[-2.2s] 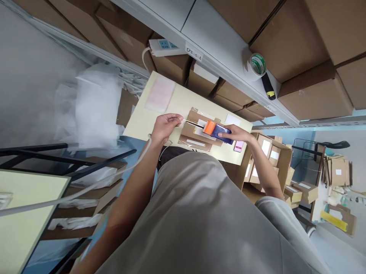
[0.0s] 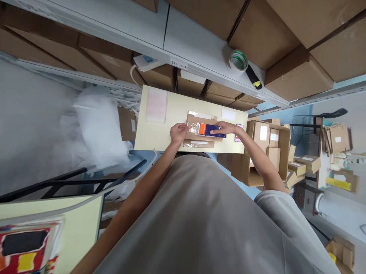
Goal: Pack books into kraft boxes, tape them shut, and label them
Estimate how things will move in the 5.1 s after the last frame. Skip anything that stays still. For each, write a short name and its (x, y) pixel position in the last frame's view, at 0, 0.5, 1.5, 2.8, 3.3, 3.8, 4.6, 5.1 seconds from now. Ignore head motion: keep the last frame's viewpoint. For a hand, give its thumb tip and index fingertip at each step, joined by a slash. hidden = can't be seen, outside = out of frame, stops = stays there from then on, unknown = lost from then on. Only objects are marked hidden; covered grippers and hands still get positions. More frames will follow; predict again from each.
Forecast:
orange and blue tape dispenser: (211, 130) (212, 132) (238, 133) (225, 135) stops
small kraft box with white labels: (200, 132) (200, 132) (200, 132) (197, 130) (196, 131) (196, 132) (194, 122) (194, 120)
right hand: (208, 135)/(214, 134) (207, 138)/(216, 136) (234, 137)/(238, 137) (206, 130)/(216, 130) unknown

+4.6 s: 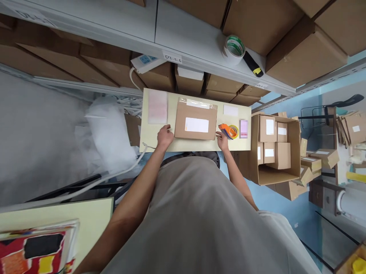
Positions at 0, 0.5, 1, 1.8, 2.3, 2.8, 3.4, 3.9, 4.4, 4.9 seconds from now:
small kraft box with white labels: (196, 120) (195, 117) (197, 120) (196, 118) (200, 119) (201, 119) (201, 119) (188, 115) (192, 119) (193, 119)
pink book in white foam wrap: (158, 107) (158, 107) (158, 107) (158, 107) (158, 107) (157, 106) (173, 101) (205, 104) (189, 119) hidden
left hand: (173, 133)/(174, 126) (168, 111)/(167, 107) (181, 124)/(166, 117) (164, 119)/(162, 119) (148, 107)/(149, 109) (159, 108)/(153, 106) (169, 107)/(163, 106) (197, 121)/(196, 115) (189, 127)/(179, 112) (188, 129)/(178, 114)
right hand: (218, 135)/(215, 132) (223, 122)/(220, 120) (216, 125)/(218, 126) (226, 123)/(226, 127) (224, 124)/(226, 126) (226, 127)/(227, 129) (191, 118)/(195, 105) (209, 109)/(206, 109) (200, 121)/(195, 119) unknown

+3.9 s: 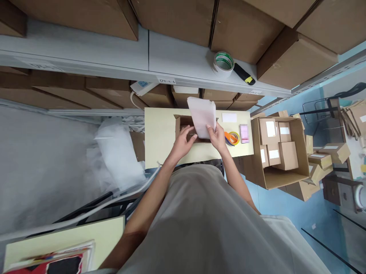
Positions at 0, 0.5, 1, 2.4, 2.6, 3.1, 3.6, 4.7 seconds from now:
orange and blue tape dispenser: (231, 139) (231, 139) (231, 139) (231, 139) (231, 139) (231, 139) (229, 137) (229, 125)
small kraft box with white labels: (189, 128) (193, 131) (194, 131) (200, 129) (197, 131) stops
pink book in white foam wrap: (202, 117) (190, 131) hidden (197, 128) hidden hidden hidden hidden
left hand: (197, 135)/(196, 128) (190, 141)/(179, 127) (189, 142)/(179, 129) (192, 136)/(186, 115) (188, 137)/(188, 128) (179, 130)/(184, 128) (188, 131)/(192, 129) (219, 137)/(218, 135)
right hand: (207, 123)/(204, 122) (201, 132)/(195, 130) unknown

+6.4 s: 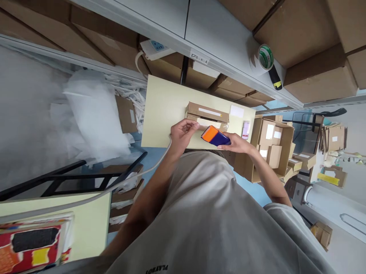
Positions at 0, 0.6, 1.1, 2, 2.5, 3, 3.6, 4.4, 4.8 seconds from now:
orange and blue tape dispenser: (215, 137) (216, 119) (213, 119) (226, 122) (245, 128) (246, 128) (236, 127) (233, 130) (233, 130)
left hand: (199, 122)/(195, 124) (181, 111)/(179, 114) (184, 113)/(183, 116) (187, 113)/(187, 113) (186, 114)/(184, 112) (186, 114)/(183, 112) (187, 116)/(186, 114) (195, 119)/(191, 117) (197, 118)/(193, 118)
right hand: (216, 148)/(216, 138) (214, 124)/(223, 125) (211, 124)/(223, 124) (218, 128)/(226, 126) (240, 133)/(246, 134) (243, 133)/(246, 134) (229, 129)/(231, 129) (223, 124)/(228, 120) (225, 124)/(225, 124)

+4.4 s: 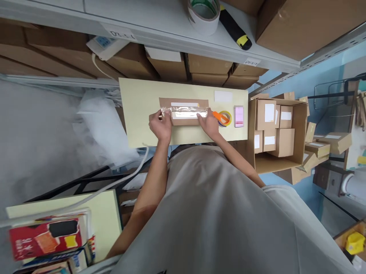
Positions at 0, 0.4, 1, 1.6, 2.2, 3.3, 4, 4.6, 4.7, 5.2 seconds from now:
orange and blue tape dispenser: (222, 118) (222, 118) (222, 118) (222, 118) (216, 114) (207, 141) (210, 146) (216, 143) (218, 137) (213, 123)
small kraft box with white labels: (184, 112) (185, 111) (176, 105) (161, 104) stops
left hand: (166, 111)/(163, 111) (169, 111)/(166, 112) (158, 120)/(153, 109) (165, 130)/(150, 123) (203, 138)/(202, 134) (198, 141)/(197, 135) (202, 141)/(200, 142) (188, 141)/(188, 142) (183, 139)/(183, 141) (177, 127)/(177, 128)
right hand: (198, 112)/(208, 107) (201, 111)/(206, 112) (199, 123)/(200, 118) (203, 125)/(204, 119) (214, 120)/(217, 117) (207, 148)/(205, 141) (211, 151)/(215, 147) (216, 148)/(222, 144) (216, 143)/(223, 139) (210, 129)/(215, 126)

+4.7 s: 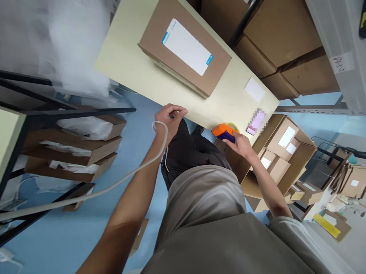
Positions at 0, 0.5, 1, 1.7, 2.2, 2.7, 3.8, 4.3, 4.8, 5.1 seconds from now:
orange and blue tape dispenser: (225, 133) (226, 115) (224, 111) (225, 116) (221, 123) (252, 121) (221, 108) (225, 120) (254, 103) (251, 100)
small kraft box with white labels: (186, 49) (186, 49) (186, 49) (186, 43) (200, 60) (197, 66) (196, 65) (199, 68) (204, 68) (201, 65)
left hand: (188, 110)/(185, 112) (188, 90)/(186, 92) (189, 86)/(187, 88) (194, 72)/(178, 68) (199, 90)/(189, 73) (197, 92)/(187, 79) (211, 62)/(194, 39) (217, 68)/(205, 43) (226, 70)/(217, 61) (219, 70)/(206, 43)
right hand: (221, 139)/(228, 138) (220, 119)/(226, 120) (218, 117)/(225, 117) (216, 121)/(221, 123) (201, 129)/(205, 129) (227, 121)/(231, 118) (201, 111)/(194, 110) (206, 125)/(201, 122) (230, 102)/(235, 99) (229, 100)/(233, 98)

